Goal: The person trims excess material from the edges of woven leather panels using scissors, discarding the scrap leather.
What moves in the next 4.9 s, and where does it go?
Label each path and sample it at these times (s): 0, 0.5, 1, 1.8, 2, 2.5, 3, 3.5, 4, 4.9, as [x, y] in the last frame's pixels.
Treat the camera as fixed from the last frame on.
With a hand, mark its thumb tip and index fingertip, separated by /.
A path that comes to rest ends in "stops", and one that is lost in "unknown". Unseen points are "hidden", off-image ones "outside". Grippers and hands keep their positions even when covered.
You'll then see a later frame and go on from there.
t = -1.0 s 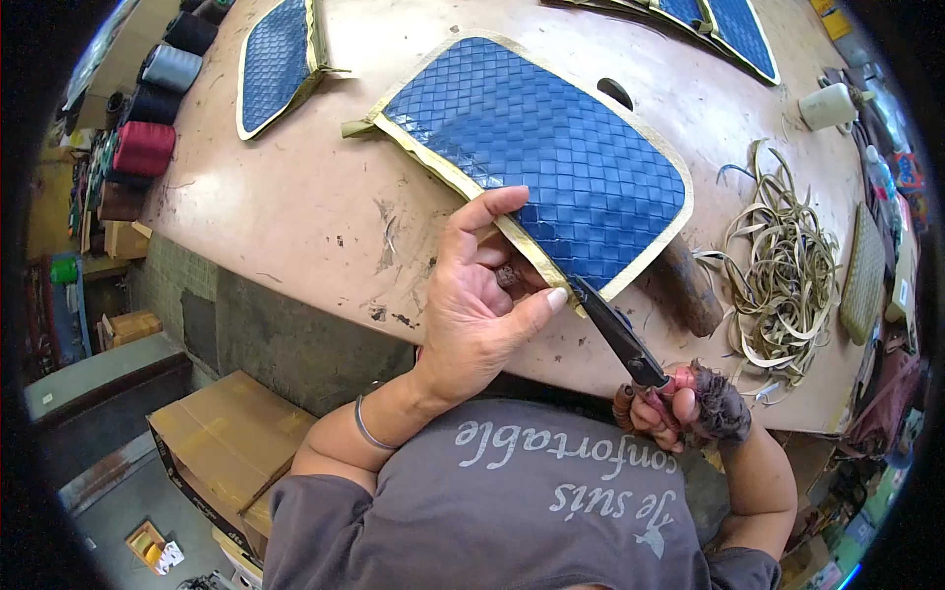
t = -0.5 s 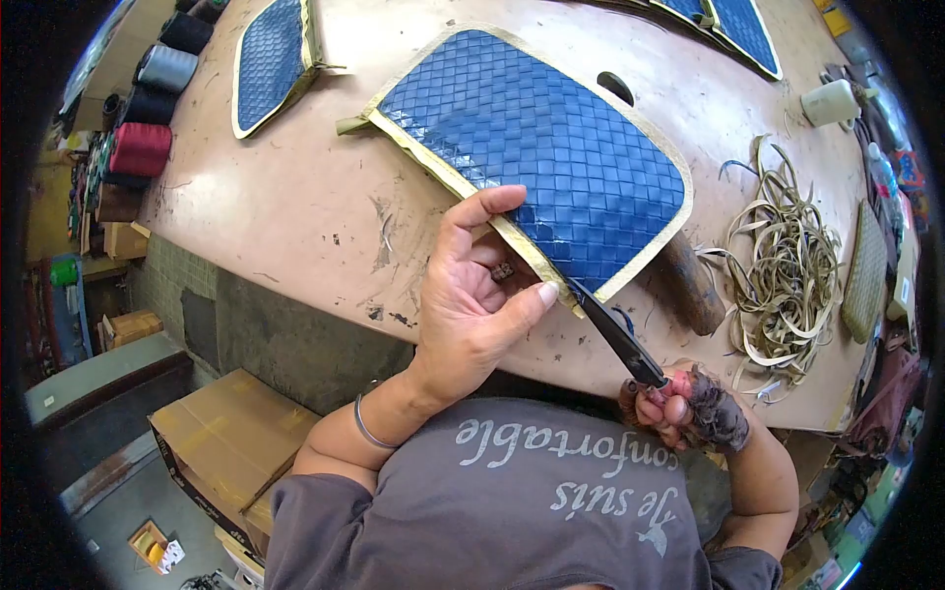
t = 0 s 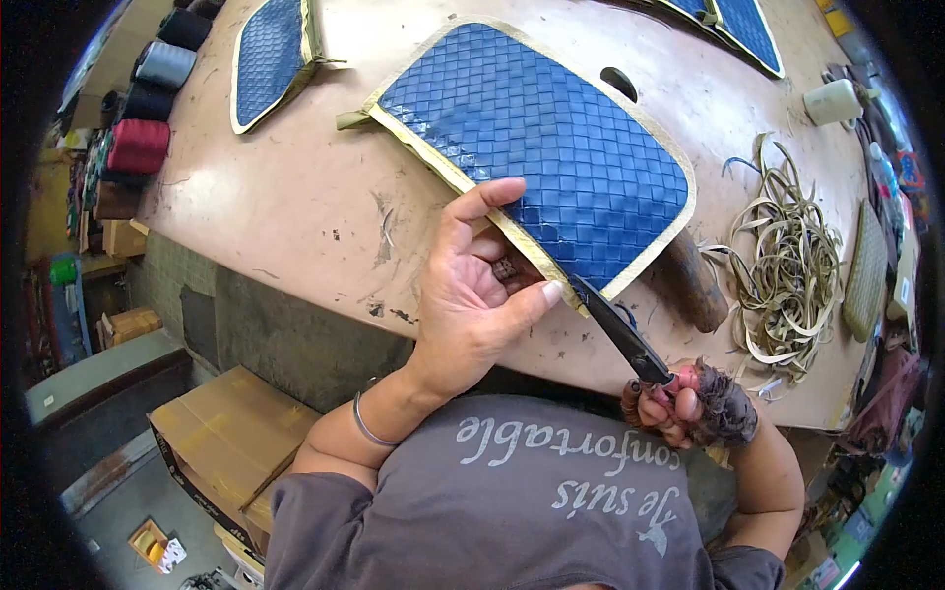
blue woven leather panel with gold trim: [534, 150] [536, 152] [535, 152] [536, 155] [535, 156] [534, 157] [535, 161] [537, 163] [534, 161] [524, 171]
black scissors with cloth-wrapped handles: [651, 367] [649, 366] [648, 365] [646, 367] [644, 366] [646, 364] [652, 373] [647, 371] [643, 367] [635, 397]
left hand: [557, 285]/[515, 179] [557, 283]/[515, 182] [556, 287]/[518, 186] [552, 289]/[525, 197] [545, 279]/[514, 190] [546, 286]/[516, 195] [548, 287]/[518, 195] [549, 292]/[522, 205] [546, 294]/[524, 209] [548, 353]/[553, 333]
right hand: [677, 391]/[662, 417] [681, 387]/[646, 411] [659, 399]/[661, 412] [666, 397]/[662, 413] [669, 396]/[663, 412] [668, 382]/[658, 416] [685, 410]/[660, 412] [668, 395]/[657, 412] [666, 396]/[659, 416] [657, 430]/[650, 432]

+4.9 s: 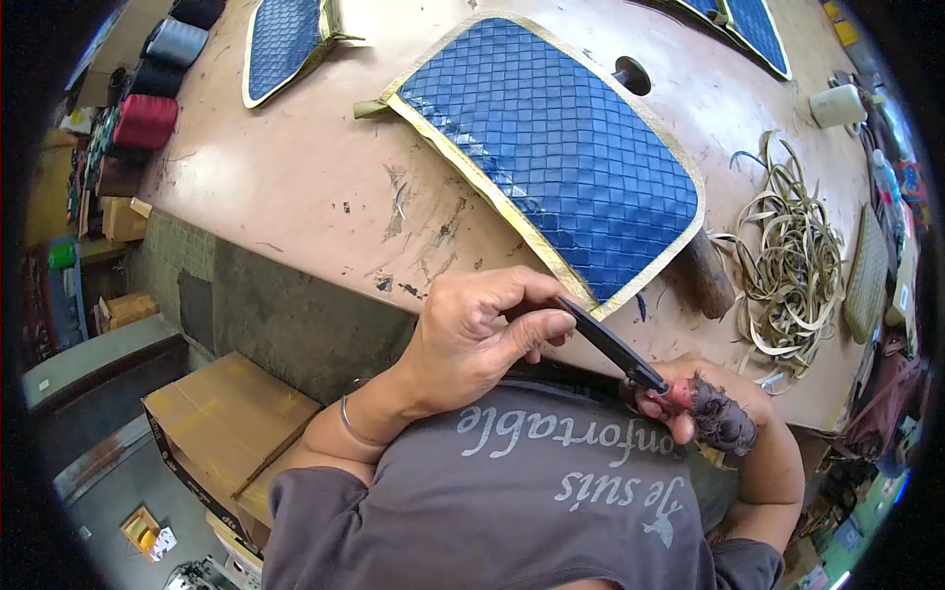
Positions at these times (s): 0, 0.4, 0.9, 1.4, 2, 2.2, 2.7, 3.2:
blue woven leather panel with gold trim: [549, 155] [549, 155] [549, 155] [549, 155] [549, 155] [549, 155] [549, 155] [534, 140]
black scissors with cloth-wrapped handles: [647, 378] [683, 352] [681, 328] [678, 309] [677, 308] [677, 309] [678, 310] [653, 323]
left hand: [564, 327]/[569, 307] [489, 305]/[480, 328] [383, 341]/[372, 322] [353, 132]/[363, 149] [319, 134]/[309, 105] [305, 151]/[302, 116] [330, 218]/[339, 184] [399, 109]/[370, 85]
right hand: [671, 409]/[659, 416] [710, 361]/[679, 404] [714, 336]/[676, 390] [725, 347]/[674, 375] [717, 314]/[674, 352] [722, 322]/[680, 355] [723, 314]/[677, 357] [689, 363]/[658, 377]

